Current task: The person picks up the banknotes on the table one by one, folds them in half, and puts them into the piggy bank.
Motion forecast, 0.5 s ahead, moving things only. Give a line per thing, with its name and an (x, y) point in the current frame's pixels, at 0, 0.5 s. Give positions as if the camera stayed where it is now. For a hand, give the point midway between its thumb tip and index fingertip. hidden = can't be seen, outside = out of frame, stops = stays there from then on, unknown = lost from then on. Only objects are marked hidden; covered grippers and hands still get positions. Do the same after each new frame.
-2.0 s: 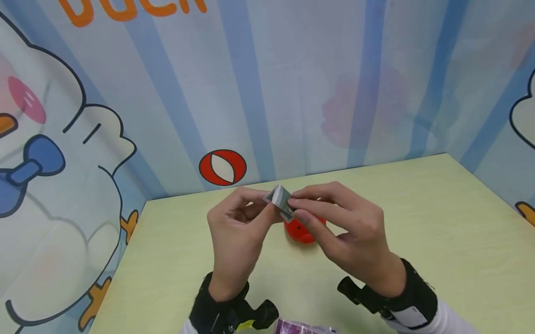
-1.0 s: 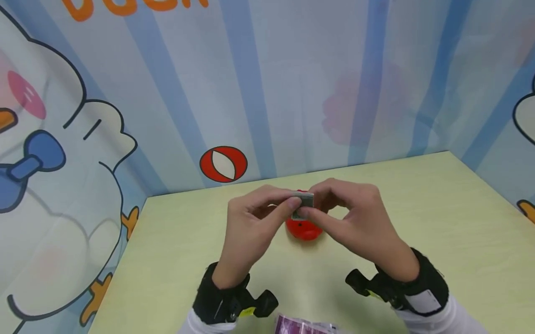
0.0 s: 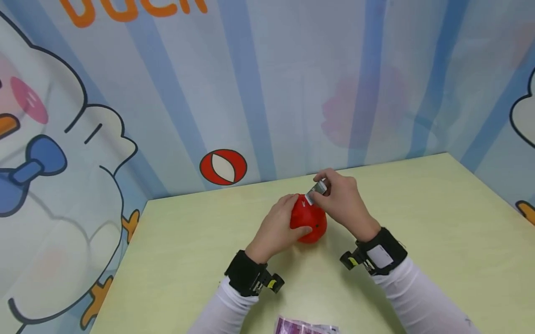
red piggy bank: (308, 219) (314, 230)
left hand: (302, 209) (308, 218)

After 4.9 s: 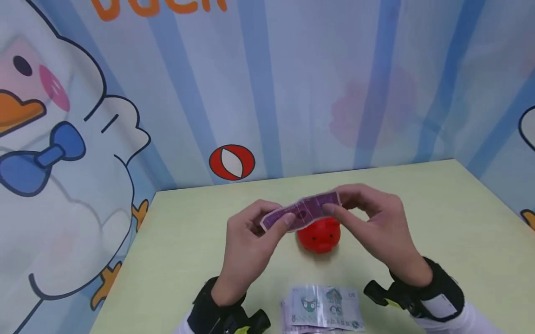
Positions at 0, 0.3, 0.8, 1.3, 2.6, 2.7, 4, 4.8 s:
dark purple banknote: (301, 212) (282, 182) (296, 198) (301, 200) (310, 205) (309, 205) (304, 201) (312, 205)
left hand: (288, 213) (280, 181) (292, 194) (287, 194) (296, 196) (295, 197) (291, 196) (301, 200)
right hand: (324, 202) (327, 178) (307, 200) (313, 198) (313, 193) (311, 194) (314, 201) (314, 199)

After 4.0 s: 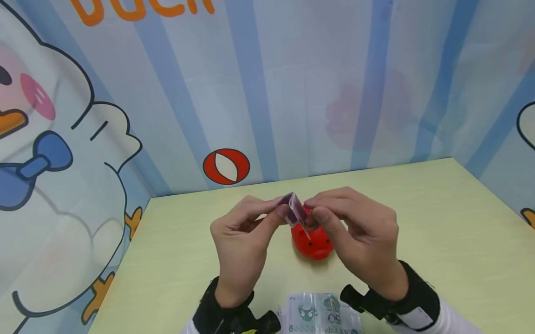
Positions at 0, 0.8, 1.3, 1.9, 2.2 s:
dark purple banknote: (295, 212) (303, 214) (311, 220) (309, 197) (320, 196)
left hand: (283, 203) (294, 207) (302, 212) (301, 197) (305, 204)
right hand: (306, 210) (306, 208) (305, 208) (307, 201) (312, 190)

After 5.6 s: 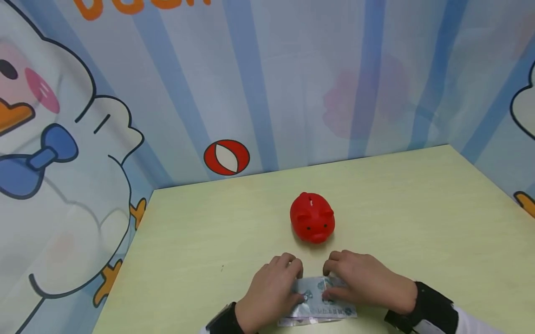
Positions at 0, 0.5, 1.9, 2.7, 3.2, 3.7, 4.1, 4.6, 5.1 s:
pale green banknote: (318, 298) (312, 276) (298, 176) (295, 184) (299, 174) (299, 188) (303, 189) (299, 190) (304, 186)
left hand: (300, 281) (295, 267) (289, 180) (285, 178) (277, 177) (288, 187) (289, 182) (288, 187) (293, 184)
right hand: (321, 279) (322, 265) (309, 179) (308, 169) (324, 165) (300, 182) (305, 187) (302, 181) (301, 186)

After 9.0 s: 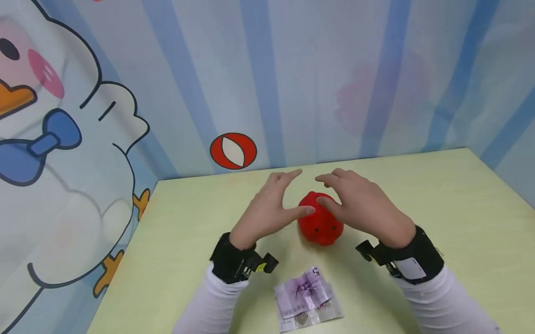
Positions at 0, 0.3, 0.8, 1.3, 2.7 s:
lilac banknote: (303, 292) (303, 292) (303, 292) (302, 294) (312, 192)
left hand: (303, 190) (276, 184) (279, 222) (290, 276) (295, 185)
right hand: (314, 192) (318, 181) (309, 227) (308, 271) (334, 184)

